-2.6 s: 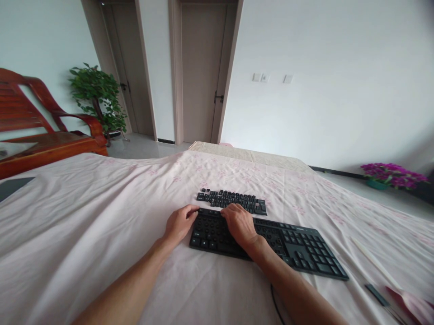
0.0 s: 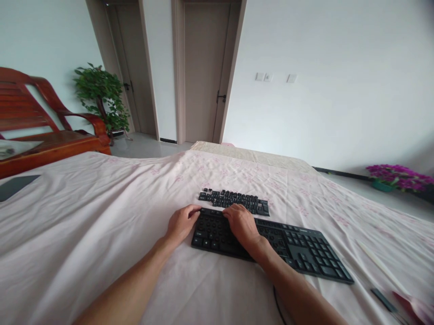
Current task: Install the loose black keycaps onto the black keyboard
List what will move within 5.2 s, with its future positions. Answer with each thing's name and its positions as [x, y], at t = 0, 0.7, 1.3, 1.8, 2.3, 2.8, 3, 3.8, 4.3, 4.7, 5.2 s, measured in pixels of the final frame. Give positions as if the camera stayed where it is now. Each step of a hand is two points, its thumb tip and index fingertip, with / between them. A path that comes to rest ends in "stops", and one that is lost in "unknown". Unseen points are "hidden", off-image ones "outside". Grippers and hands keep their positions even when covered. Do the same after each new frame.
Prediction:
right hand: [227, 213]/[224, 215] [227, 214]/[224, 217] [228, 212]/[225, 213] [228, 211]/[224, 212] [228, 212]/[224, 213] [225, 213]/[224, 215] [226, 215]/[225, 219] [234, 193]/[228, 191] [228, 189]/[227, 188] [225, 188]/[225, 188] [227, 192]/[226, 190]

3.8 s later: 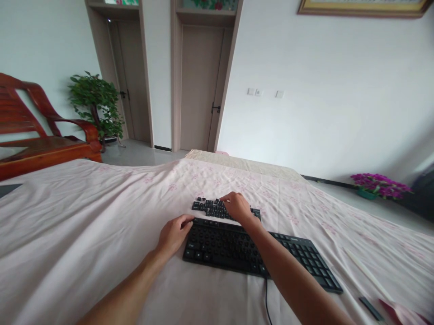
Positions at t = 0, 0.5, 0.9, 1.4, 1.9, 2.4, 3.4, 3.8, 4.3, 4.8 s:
small black keycap: hidden [217, 200] [217, 200] [218, 199] [226, 218] [221, 224] stops
right hand: [227, 202]/[221, 201] [221, 198]/[220, 197] [218, 197]/[218, 197] [220, 201]/[219, 199] [229, 220]/[227, 217] [225, 225]/[222, 224] [225, 225]/[223, 225] [227, 230]/[224, 232] [227, 234]/[222, 233] [225, 226]/[222, 225]

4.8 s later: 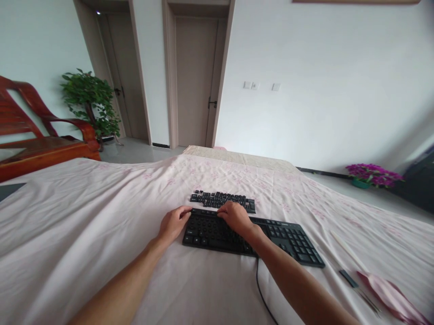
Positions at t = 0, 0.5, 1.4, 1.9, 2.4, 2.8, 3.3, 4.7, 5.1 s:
right hand: [221, 214]/[218, 214] [222, 212]/[220, 211] [221, 217]/[219, 220] [224, 219]/[221, 221] [221, 212]/[218, 215] [221, 213]/[218, 213] [220, 212]/[219, 216] [225, 221]/[219, 222] [235, 199]/[227, 197]

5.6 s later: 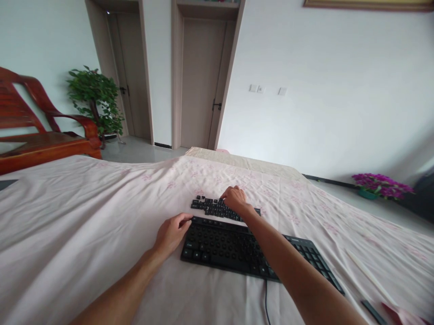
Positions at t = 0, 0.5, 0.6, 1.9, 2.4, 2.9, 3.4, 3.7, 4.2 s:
small black keycap: [221, 200] [220, 198] [220, 198] [224, 216] [231, 212] [230, 224] stops
right hand: [227, 199]/[222, 199] [222, 196]/[220, 197] [222, 196]/[220, 197] [225, 216]/[225, 218] [231, 215]/[229, 214] [235, 225]/[231, 223] [233, 225]/[229, 225] [233, 224]/[231, 231] [233, 225]/[231, 233]

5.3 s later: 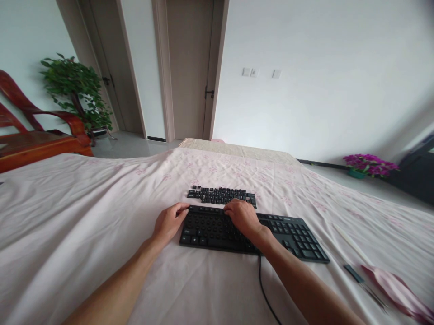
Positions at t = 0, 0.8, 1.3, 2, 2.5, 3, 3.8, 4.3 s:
right hand: [228, 211]/[225, 212] [233, 219]/[226, 218] [228, 211]/[226, 212] [227, 210]/[225, 212] [228, 212]/[226, 215] [230, 220]/[225, 218] [230, 208]/[227, 210] [228, 208]/[225, 209]

